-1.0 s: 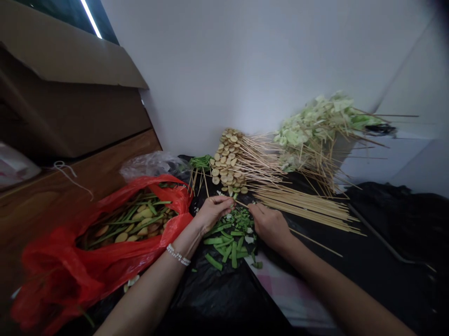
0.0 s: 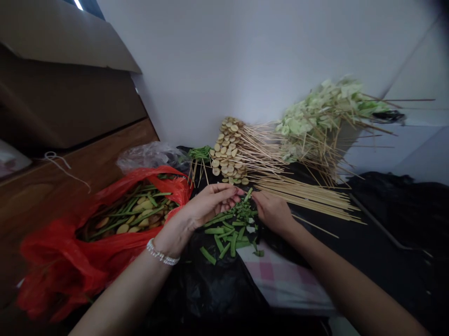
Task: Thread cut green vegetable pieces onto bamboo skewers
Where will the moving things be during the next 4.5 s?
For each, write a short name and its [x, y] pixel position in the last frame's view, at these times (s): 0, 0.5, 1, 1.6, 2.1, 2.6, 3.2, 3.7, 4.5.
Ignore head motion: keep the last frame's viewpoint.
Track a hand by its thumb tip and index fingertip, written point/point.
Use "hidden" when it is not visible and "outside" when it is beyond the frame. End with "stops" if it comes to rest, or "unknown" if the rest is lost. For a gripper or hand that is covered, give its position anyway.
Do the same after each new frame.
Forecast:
bamboo skewer: [283, 210] [288, 209] [309, 195] [269, 196] [271, 199] [270, 200] [269, 200] [271, 200] [274, 198]
black plastic bag: [207, 289] [215, 291] [235, 258] [218, 261] [225, 276] [228, 285] [223, 284] [224, 283] [227, 284]
cut green vegetable piece: [248, 195] [252, 190] [270, 174] [242, 181] [235, 184] [235, 186] [234, 185] [236, 185] [239, 182]
left hand: [241, 194]/[244, 197] [254, 276]/[258, 280] [270, 218]/[275, 219] [273, 253]/[283, 250] [231, 232]/[234, 233] [238, 256]/[243, 254] [235, 238]/[238, 229] [230, 202]/[231, 197] [218, 242]/[220, 244]
right hand: [256, 200]/[252, 200] [259, 194]/[255, 195] [277, 177]/[272, 180] [248, 186]/[244, 182] [244, 189]/[241, 187] [243, 190]/[240, 189] [243, 192]/[240, 192] [245, 189]/[242, 188] [247, 188]/[245, 187]

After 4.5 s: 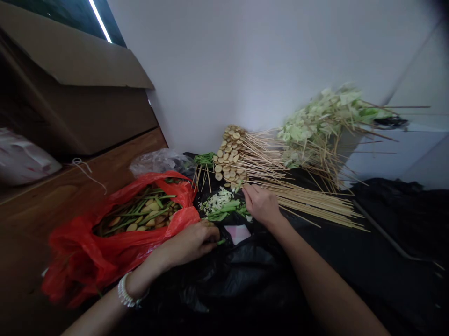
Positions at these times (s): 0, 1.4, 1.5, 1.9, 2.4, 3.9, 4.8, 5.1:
bamboo skewer: [272, 203] [273, 202] [271, 204] [257, 207] [253, 218] [277, 197] [275, 206] [274, 207]
black plastic bag: [224, 285] [225, 275] [225, 275] [225, 278] [225, 282] [225, 266] stops
cut green vegetable piece: [239, 187] [239, 186] [237, 192] [231, 207] [222, 221] [250, 190] [244, 189] [243, 189]
left hand: [216, 242]/[219, 245] [242, 235]/[243, 236] [243, 238]/[246, 239] [243, 241]/[246, 243] [244, 244]/[247, 245] [229, 197]/[231, 198] [232, 198]/[231, 197] [227, 192]/[227, 191]
right hand: [246, 192]/[244, 191] [247, 190]/[245, 190] [243, 194]/[243, 196] [236, 210]/[238, 205] [233, 221]/[228, 224] [260, 195]/[256, 193] [252, 195]/[248, 192] [251, 197]/[247, 194]

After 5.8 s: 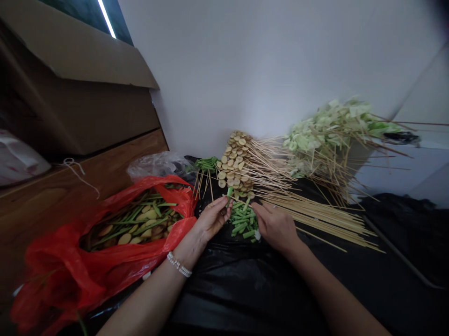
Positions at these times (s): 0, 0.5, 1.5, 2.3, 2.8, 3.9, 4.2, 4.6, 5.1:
bamboo skewer: [286, 223] [289, 224] [292, 230] [286, 226] [290, 224] [288, 226] stops
cut green vegetable piece: [229, 194] [230, 194] [235, 202] [244, 202] [249, 197] [243, 203] stops
cut green vegetable piece: hidden hidden hidden hidden [241, 226] [229, 197] [230, 196] [230, 199] [232, 200]
left hand: [228, 200]/[228, 198] [227, 200]/[228, 197] [237, 209]/[234, 206] [245, 213]/[243, 208] [242, 230]/[240, 228] [233, 202]/[229, 198] [232, 201]/[230, 197] [230, 201]/[228, 197] [232, 204]/[230, 201]
right hand: [259, 214]/[251, 206] [259, 213]/[252, 207] [259, 219]/[252, 216] [259, 213]/[251, 208] [262, 209]/[256, 204] [258, 215]/[251, 211] [259, 215]/[253, 212] stops

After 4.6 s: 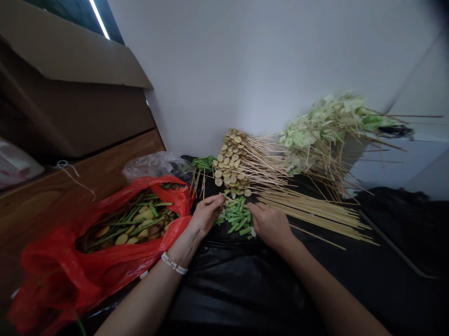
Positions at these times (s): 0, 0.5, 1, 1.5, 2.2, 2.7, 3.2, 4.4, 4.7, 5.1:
cut green vegetable piece: [225, 197] [228, 198] [234, 204] [241, 197] [241, 195] [239, 199] [237, 200] stops
cut green vegetable piece: hidden hidden hidden hidden [238, 217] [227, 196] [226, 194] [229, 196] [230, 197] [233, 198]
left hand: [226, 199]/[224, 195] [228, 202]/[226, 199] [235, 208]/[233, 206] [237, 208]/[236, 206] [239, 220]/[241, 220] [227, 200]/[226, 197] [226, 199]/[225, 195] [228, 202]/[227, 199] [229, 204]/[228, 200] [233, 206]/[232, 204]

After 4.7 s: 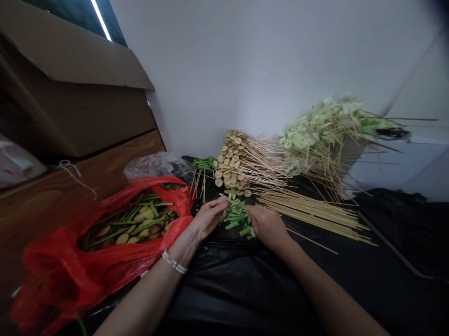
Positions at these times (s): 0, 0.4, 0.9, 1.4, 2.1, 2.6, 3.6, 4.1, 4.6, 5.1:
cut green vegetable piece: [242, 205] [241, 206] [247, 198] [246, 197] [244, 200] [244, 201] [242, 204] stops
cut green vegetable piece: [236, 203] [236, 203] [241, 195] [240, 195] [239, 198] [239, 197] [236, 201] stops
cut green vegetable piece: hidden hidden hidden [238, 217] [236, 216] [225, 197] [226, 198] [228, 200] stops
left hand: [229, 204]/[227, 201] [233, 206]/[232, 204] [237, 211]/[235, 211] [238, 221]/[242, 219] [234, 221]/[238, 218] [228, 202]/[225, 197] [226, 201]/[224, 196] [227, 201]/[225, 197] [228, 202]/[226, 200] [229, 204]/[227, 201]
right hand: [251, 213]/[246, 215] [250, 215]/[246, 217] [255, 208]/[250, 207] [254, 209]/[250, 207] [253, 209]/[249, 208] [251, 209]/[248, 209] [252, 213]/[248, 215] stops

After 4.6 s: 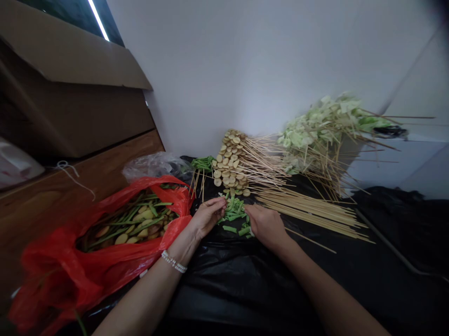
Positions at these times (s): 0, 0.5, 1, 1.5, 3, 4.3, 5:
cut green vegetable piece: [241, 204] [240, 206] [242, 202] [246, 197] [241, 204] [241, 206] [243, 202]
cut green vegetable piece: [238, 203] [237, 204] [239, 200] [244, 195] [238, 202] [238, 204] [241, 200]
cut green vegetable piece: [235, 202] [235, 202] [236, 198] [241, 193] [235, 201] [235, 202] [238, 198]
cut green vegetable piece: [227, 200] [229, 200] [231, 197] [235, 192] [231, 198] [230, 200] [232, 195]
cut green vegetable piece: [229, 229] [229, 229] [229, 229] [231, 230] [224, 198] [228, 200] [230, 195]
left hand: [227, 202]/[225, 199] [228, 204]/[226, 200] [230, 202]/[229, 202] [231, 232]/[232, 229] [224, 200]/[223, 198] [228, 204]/[226, 202] [220, 224]/[219, 221]
right hand: [250, 213]/[245, 215] [249, 213]/[245, 216] [251, 209]/[246, 209] [253, 205]/[250, 206] [251, 211]/[246, 213] [247, 212]/[246, 217] [251, 209]/[247, 208]

